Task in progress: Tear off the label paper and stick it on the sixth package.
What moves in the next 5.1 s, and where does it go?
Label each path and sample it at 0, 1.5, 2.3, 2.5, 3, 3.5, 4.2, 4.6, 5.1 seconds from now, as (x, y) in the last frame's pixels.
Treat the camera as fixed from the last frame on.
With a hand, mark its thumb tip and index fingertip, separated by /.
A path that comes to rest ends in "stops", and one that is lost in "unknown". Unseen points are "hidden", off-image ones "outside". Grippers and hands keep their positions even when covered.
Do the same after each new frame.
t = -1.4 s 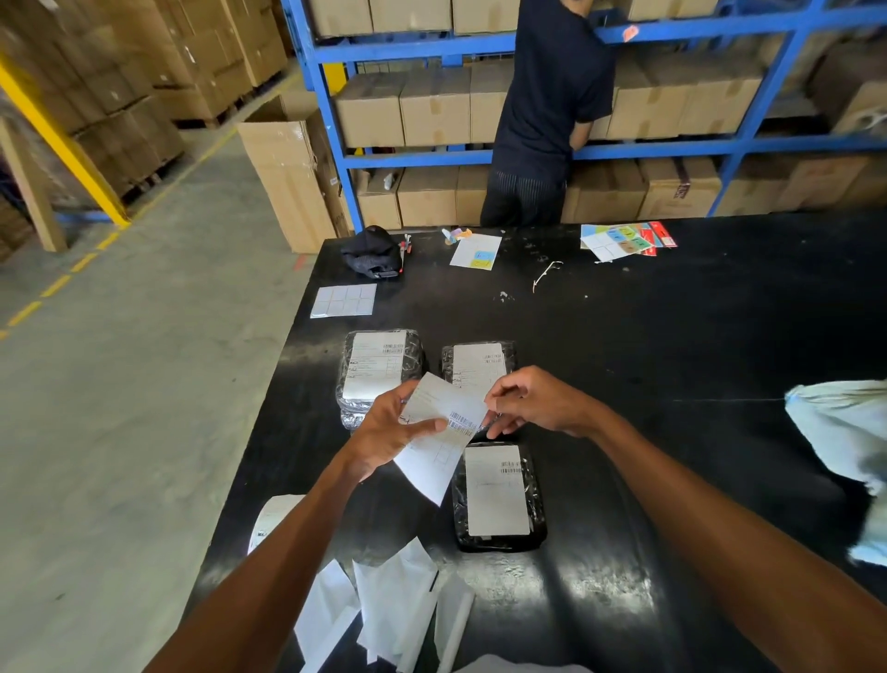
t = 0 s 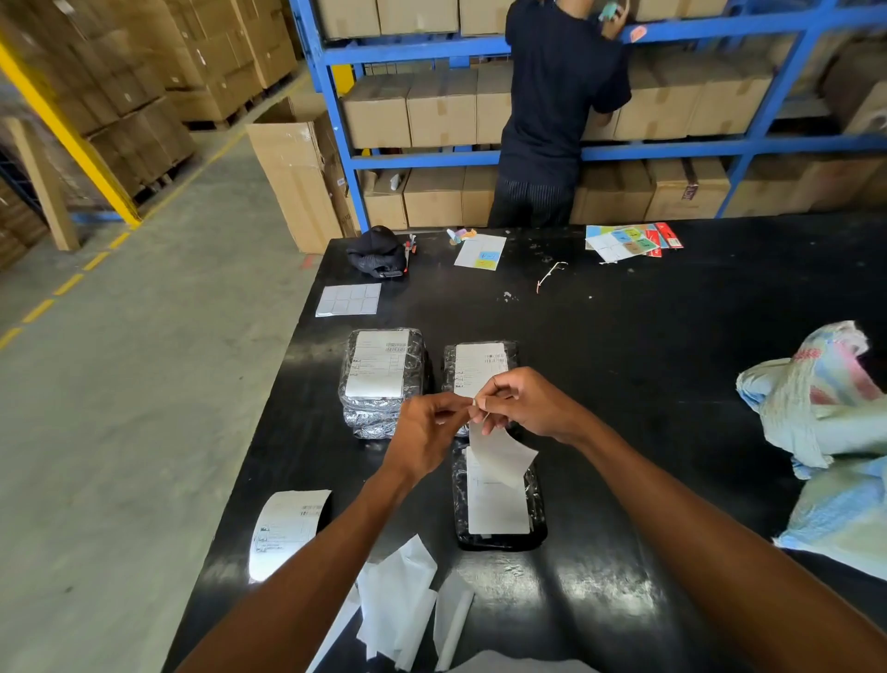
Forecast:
white printed shipping label: (499, 452) (497, 440) (497, 488) stops
translucent label backing paper: hidden hidden hidden hidden hidden hidden hidden (470, 531) (408, 557)
left hand: (473, 412)/(482, 409) (499, 405)/(490, 396) (474, 475)/(469, 488) (473, 469)/(466, 477) (470, 468)/(470, 478) (468, 469)/(468, 481) (466, 468)/(467, 478) (443, 544)/(440, 553) (371, 548)/(368, 538)
right hand: (479, 400)/(480, 411) (495, 438)/(487, 444) (524, 486)/(529, 504) (523, 480)/(533, 501) (523, 476)/(532, 491) (526, 475)/(536, 485) (491, 480)/(494, 448) (487, 490)/(496, 449) (487, 514)/(511, 459)

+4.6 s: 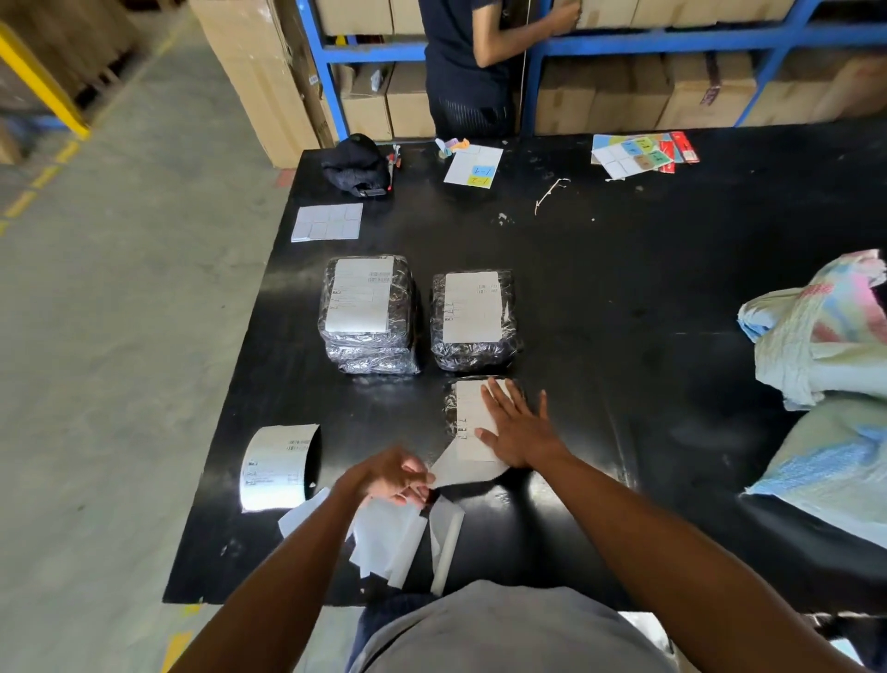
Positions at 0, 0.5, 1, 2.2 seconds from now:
white printed shipping label: (478, 419) (481, 423) (485, 423) (468, 286)
black plastic-wrapped package: (482, 423) (482, 423) (484, 427) (468, 297)
translucent label backing paper: (459, 466) (397, 490) (373, 475) (373, 475)
left hand: (432, 479)/(429, 486) (360, 482)/(357, 472) (459, 462)/(466, 447) (444, 318)/(431, 300)
right hand: (476, 426)/(486, 385) (476, 449)/(501, 395) (496, 454)/(521, 406) (481, 299)/(501, 269)

